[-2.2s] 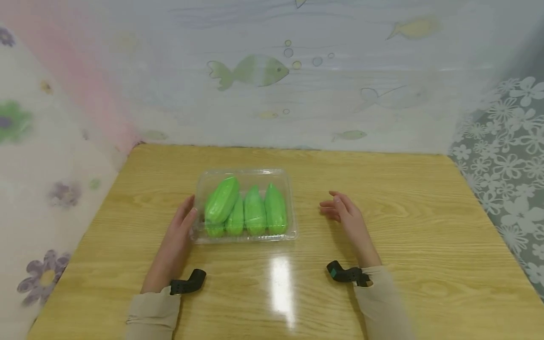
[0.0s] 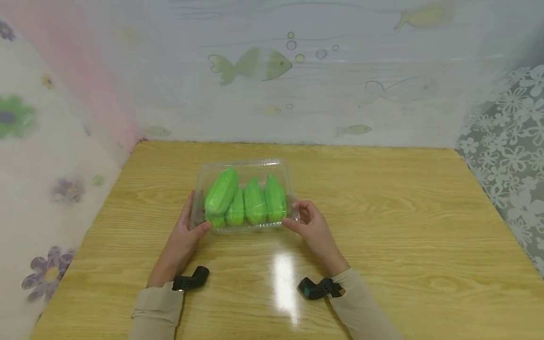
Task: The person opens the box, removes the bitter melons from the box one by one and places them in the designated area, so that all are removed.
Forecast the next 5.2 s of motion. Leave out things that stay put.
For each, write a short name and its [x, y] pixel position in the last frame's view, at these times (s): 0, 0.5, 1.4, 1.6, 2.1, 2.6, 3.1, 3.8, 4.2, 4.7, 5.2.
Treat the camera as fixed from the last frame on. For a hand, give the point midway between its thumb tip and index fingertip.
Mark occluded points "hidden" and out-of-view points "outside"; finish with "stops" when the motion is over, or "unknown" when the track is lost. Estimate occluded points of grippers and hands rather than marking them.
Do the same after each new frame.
clear plastic clamshell box: [244, 197] [243, 193] [243, 187] [244, 187] [243, 188] [243, 187] [243, 187] [244, 187] [245, 187] [245, 186] [245, 191]
right hand: [285, 214] [283, 213] [295, 202] [296, 196] [289, 187] [278, 180] [276, 178] unknown

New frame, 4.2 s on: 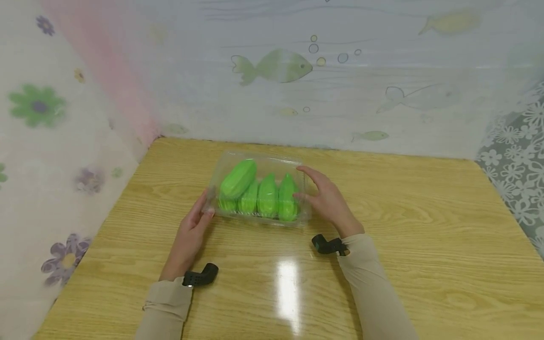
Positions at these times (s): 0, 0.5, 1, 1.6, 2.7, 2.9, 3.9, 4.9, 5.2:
clear plastic clamshell box: [259, 191] [260, 190] [260, 195] [256, 204] stops
right hand: [293, 181] [294, 180] [297, 178] [297, 177] [305, 177] stops

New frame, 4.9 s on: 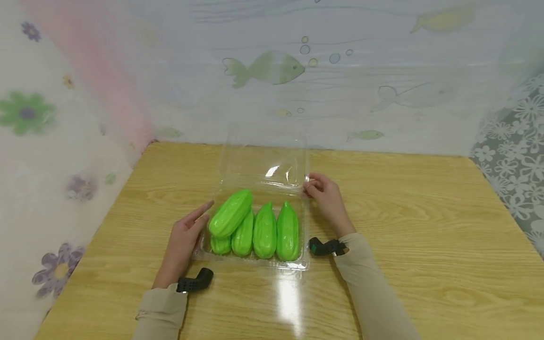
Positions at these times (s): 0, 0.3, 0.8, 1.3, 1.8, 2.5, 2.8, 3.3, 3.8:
right hand: [303, 179] [302, 180] [302, 181] [305, 180] [316, 177] [308, 181] [293, 190] [281, 199] [275, 206]

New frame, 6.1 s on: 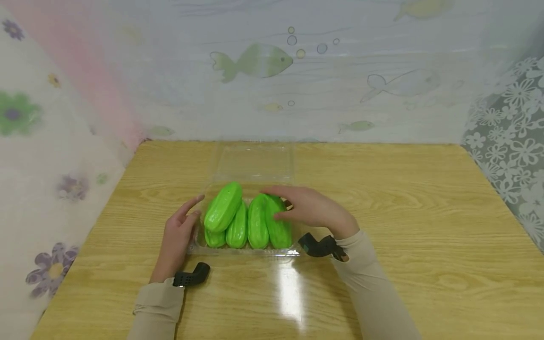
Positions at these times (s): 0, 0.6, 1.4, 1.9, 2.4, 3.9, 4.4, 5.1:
green bitter melon: [278, 221] [282, 218] [291, 192] [303, 185] [320, 180] [344, 181] [356, 186] [378, 189]
right hand: [263, 205] [273, 201] [285, 172] [299, 164] [316, 159] [342, 162] [353, 167] [377, 168]

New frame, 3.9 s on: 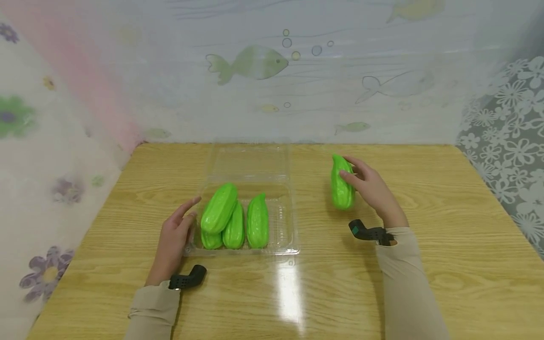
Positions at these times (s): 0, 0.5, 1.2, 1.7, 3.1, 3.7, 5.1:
green bitter melon: [342, 183] [354, 188] [376, 191] [384, 195] [379, 197] stops
right hand: [340, 164] [350, 168] [374, 170] [379, 173] [380, 161] [343, 160] [282, 188]

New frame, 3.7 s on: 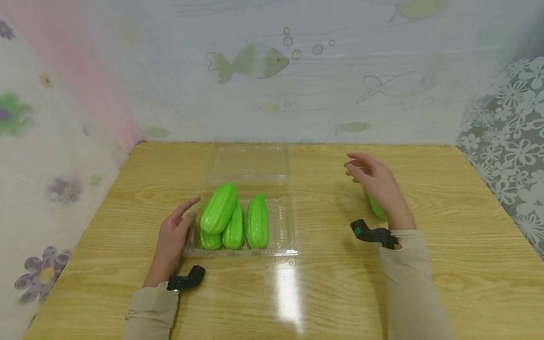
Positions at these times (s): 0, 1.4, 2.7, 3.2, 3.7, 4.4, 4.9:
green bitter melon: [258, 223] [258, 223] [254, 223] [254, 223] [254, 222] [258, 209] [262, 202]
right hand: [344, 160] [282, 188] [250, 217] [247, 221] [243, 228] [252, 217] [252, 211]

